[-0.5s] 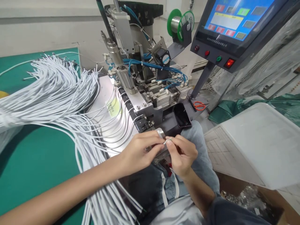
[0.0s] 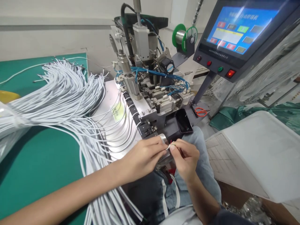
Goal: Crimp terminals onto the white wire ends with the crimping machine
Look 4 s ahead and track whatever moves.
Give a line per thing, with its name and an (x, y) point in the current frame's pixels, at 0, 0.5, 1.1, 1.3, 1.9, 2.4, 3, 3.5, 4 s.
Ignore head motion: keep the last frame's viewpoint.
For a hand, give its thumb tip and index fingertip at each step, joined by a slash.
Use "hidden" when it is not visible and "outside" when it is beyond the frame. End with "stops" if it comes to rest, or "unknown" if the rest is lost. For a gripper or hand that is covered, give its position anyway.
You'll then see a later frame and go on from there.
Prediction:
white cable with stripped end: (168, 147) (156, 129) (155, 129) (156, 129) (152, 132) (147, 124) (138, 124) stops
white cable with stripped end: hidden hidden hidden hidden hidden (131, 204) (162, 140) (162, 134) (160, 136)
left hand: (164, 149)/(167, 152) (150, 132)/(150, 137) (144, 137)/(153, 132) (145, 136)/(153, 132) (136, 141)/(137, 146) (133, 133)/(138, 137) (162, 144)/(167, 138) (159, 137)/(164, 142) (157, 137)/(159, 143)
right hand: (171, 145)/(169, 153) (159, 127)/(158, 129) (155, 127)/(157, 131) (155, 126)/(157, 130) (157, 124)/(161, 130) (133, 203)/(131, 208) (167, 142)/(169, 141) (165, 133)/(161, 135) (163, 134)/(162, 143)

